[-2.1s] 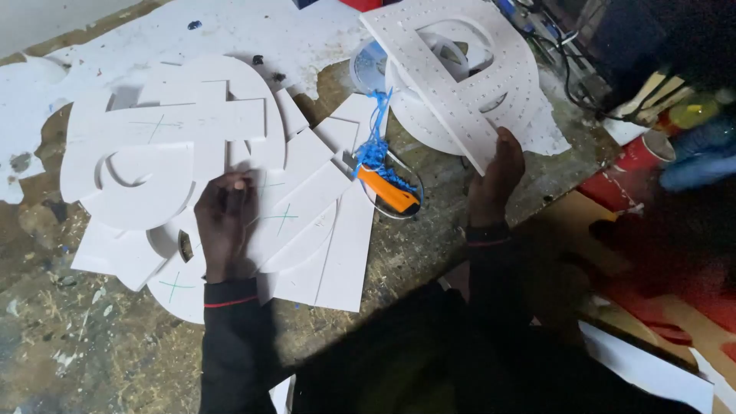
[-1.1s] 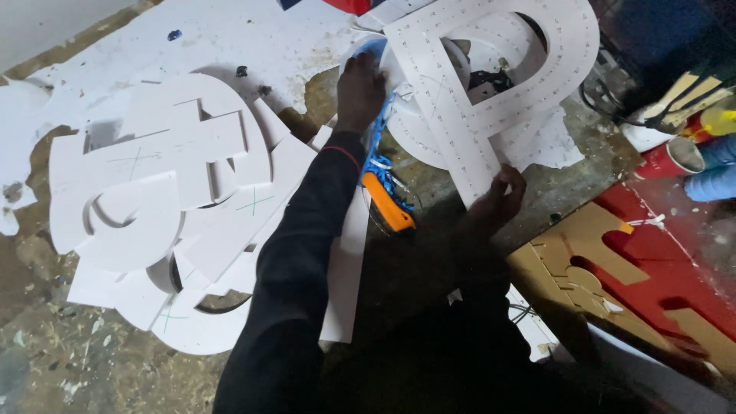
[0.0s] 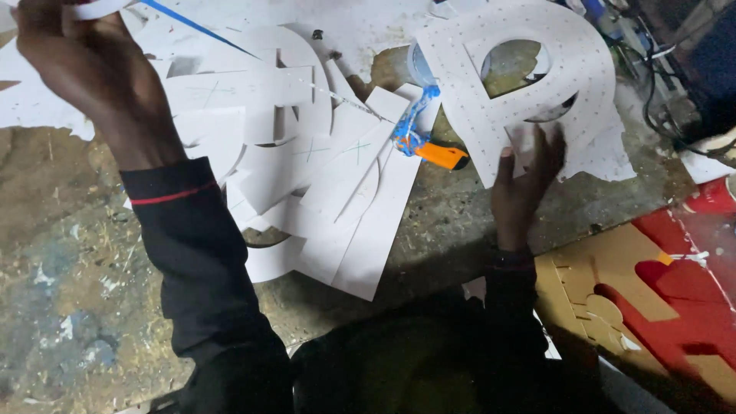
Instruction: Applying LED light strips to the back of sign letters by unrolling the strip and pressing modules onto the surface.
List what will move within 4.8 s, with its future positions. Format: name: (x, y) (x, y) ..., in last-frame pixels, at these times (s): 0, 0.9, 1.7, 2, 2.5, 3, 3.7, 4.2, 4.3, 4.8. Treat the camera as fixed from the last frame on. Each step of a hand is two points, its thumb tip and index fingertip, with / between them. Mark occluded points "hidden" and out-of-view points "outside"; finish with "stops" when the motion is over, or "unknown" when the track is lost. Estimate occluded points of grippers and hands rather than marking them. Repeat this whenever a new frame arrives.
translucent plastic reel: (98, 6) (245, 94) (247, 95) (247, 95) (247, 95) (247, 95) (247, 95) (247, 95) (247, 95) (266, 117)
orange utility knife: (439, 154) (439, 154) (492, 187) (485, 147) (425, 185) stops
tangle of blue backing tape: (412, 127) (412, 127) (422, 143) (382, 121) (284, 143) (380, 141) (358, 167) (379, 168) (380, 168) (348, 178)
white LED strip with blue backing: (276, 67) (338, 81) (339, 95) (339, 95) (339, 95) (339, 95) (339, 95) (339, 95) (339, 95) (311, 126)
left hand: (31, 10)/outside (239, 121)/(227, 114) (420, 173)/(420, 156) (362, 116)/(362, 115) (175, 177)/(190, 176) (25, 250)/(23, 249) (274, 176)/(288, 175) (246, 202)/(240, 175) (264, 171)/(261, 147) (302, 154)/(303, 142)
right hand: (501, 149)/(524, 126) (423, 141)/(436, 105) (499, 187)/(492, 164) (483, 170)/(495, 149) (381, 157)/(390, 137) (413, 146)/(411, 141) (371, 208)/(358, 191) (406, 138)/(413, 134) (393, 140)/(399, 131) (352, 146)/(344, 134)

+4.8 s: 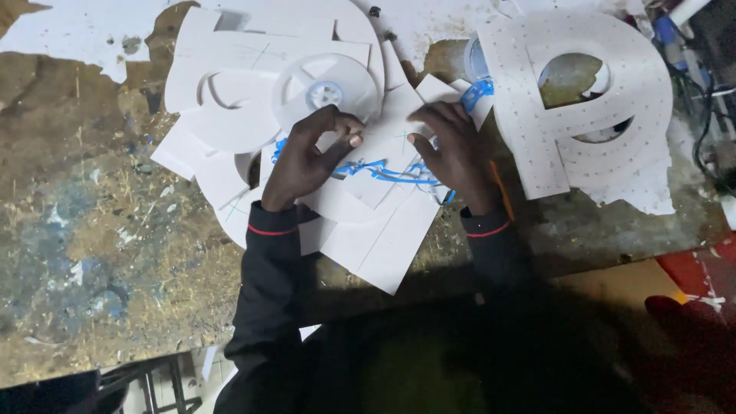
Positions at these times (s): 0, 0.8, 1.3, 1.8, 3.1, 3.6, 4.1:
translucent plastic reel: (325, 95) (316, 106) (316, 110) (325, 126) (352, 165) (282, 104) (246, 101)
tangle of blue backing tape: (397, 173) (435, 150) (435, 182) (436, 195) stops
white LED strip with blue backing: (379, 115) (359, 162) (421, 143) (413, 83) (394, 141) (400, 138) (389, 131)
left hand: (363, 142)/(366, 130) (327, 171)/(321, 121) (344, 174)/(327, 118) (314, 158)/(321, 136) (329, 168)/(316, 142) (287, 138)/(257, 117) (258, 120)/(231, 106)
right hand: (407, 141)/(402, 127) (381, 184)/(389, 177) (461, 155)/(467, 154) (511, 131)/(520, 112) (439, 138)/(422, 154) (521, 131)/(511, 144) (514, 120)/(551, 92)

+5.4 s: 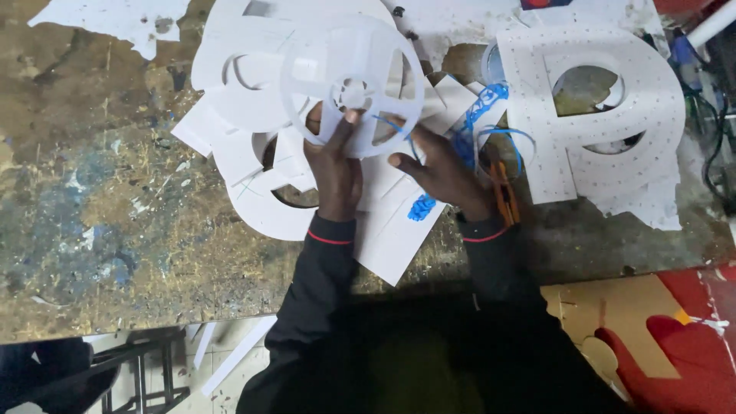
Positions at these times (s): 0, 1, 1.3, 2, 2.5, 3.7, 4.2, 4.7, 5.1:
translucent plastic reel: (352, 87) (340, 110) (365, 136) hidden hidden hidden hidden hidden hidden
white LED strip with blue backing: (460, 136) (448, 169) (448, 169) (448, 169) (448, 160) (349, 122) (313, 157) (366, 108) (310, 143)
left hand: (350, 106)/(326, 98) (328, 126)/(312, 118) (324, 145)/(313, 123) (379, 172)/(370, 150) (374, 172)/(375, 166) (211, 100)/(227, 111) (413, 157)/(415, 135) (278, 101)/(286, 102) (407, 167)/(406, 128)
right hand: (399, 151)/(395, 122) (384, 149)/(383, 119) (412, 146)/(404, 154) (445, 117)/(442, 92) (409, 178)/(406, 165) (460, 145)/(457, 147) (417, 146)/(413, 145) (483, 126)/(472, 129) (413, 149)/(405, 145)

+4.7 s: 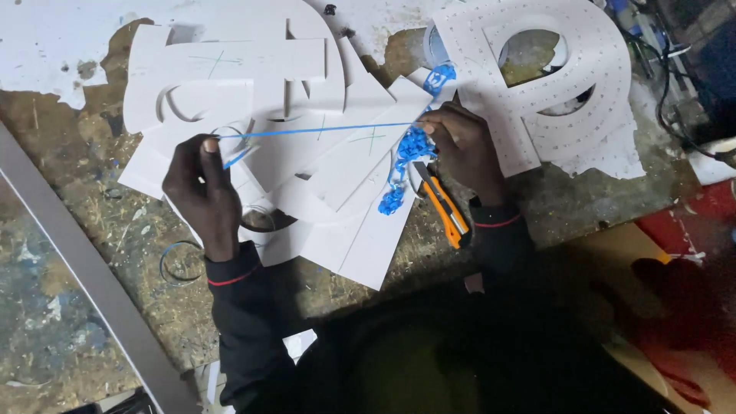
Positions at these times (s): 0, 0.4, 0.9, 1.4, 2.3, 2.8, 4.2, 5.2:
white LED strip with blue backing: (299, 131) (245, 181) (217, 136) (228, 197) (260, 184) (220, 219) (209, 201) (222, 214)
left hand: (208, 141)/(219, 138) (355, 181)/(345, 142) (38, 173)/(55, 187) (353, 178)/(354, 142) (247, 180)/(223, 144) (327, 173)/(329, 168) (267, 184)/(272, 156) (364, 161)/(372, 154)
right hand: (425, 123)/(416, 126) (358, 162)/(349, 159) (412, 114)/(413, 123) (366, 162)/(366, 165) (356, 154)/(351, 157) (363, 159)/(354, 151) (421, 121)/(408, 120) (402, 156)/(387, 130)

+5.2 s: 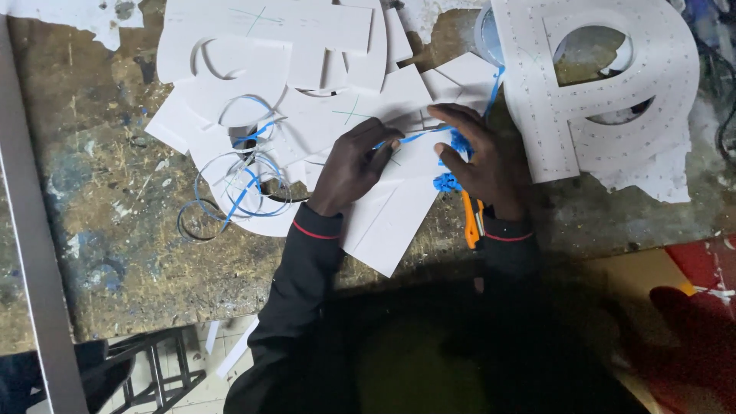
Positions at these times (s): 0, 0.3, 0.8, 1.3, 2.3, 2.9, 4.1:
tangle of blue backing tape: (451, 167) (451, 167) (451, 167) (496, 145) (539, 145) (529, 90) (478, 128)
white LED strip with blue backing: (247, 178) (248, 180) (233, 166) (245, 166) (241, 173) stops
left hand: (397, 143)/(407, 137) (392, 149)/(398, 143) (277, 109)/(283, 107) (339, 137)/(344, 125) (465, 172)/(490, 116) (438, 104)/(468, 78) (424, 136)/(442, 79)
right hand: (437, 144)/(427, 114) (405, 150)/(397, 138) (450, 134)/(446, 134) (467, 160)/(487, 109) (484, 158)/(506, 106) (472, 155)/(521, 102) (432, 117)/(431, 84)

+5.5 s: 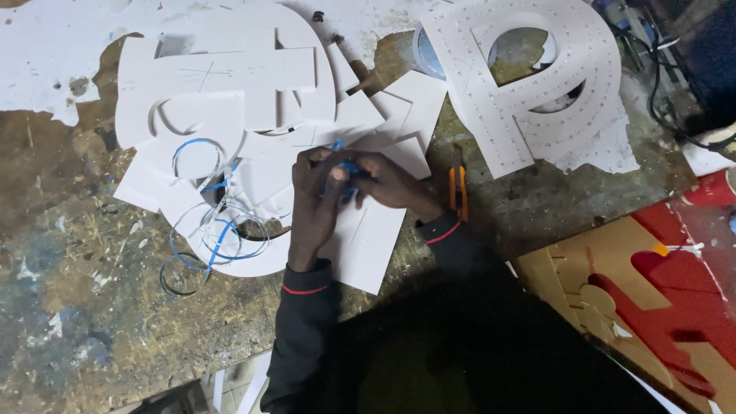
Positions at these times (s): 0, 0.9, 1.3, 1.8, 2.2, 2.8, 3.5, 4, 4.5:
white LED strip with blue backing: (216, 213) (216, 213) (218, 221) (220, 219) (217, 219) (217, 219) (222, 194) (223, 214) (215, 233)
left hand: (339, 170)/(344, 153) (237, 185)/(236, 179) (307, 190)/(304, 191) (324, 198)/(323, 199) (338, 203)/(330, 191) (326, 198)/(328, 193) (58, 235)/(51, 218) (135, 183)/(133, 167) (241, 192)/(242, 174)
right hand: (348, 181)/(332, 163) (368, 153)/(359, 139) (329, 177)/(318, 167) (337, 184)/(333, 184) (343, 184)/(342, 189) (337, 194)/(337, 198) (408, 113)/(405, 117) (311, 107)/(298, 77) (311, 96)/(302, 34)

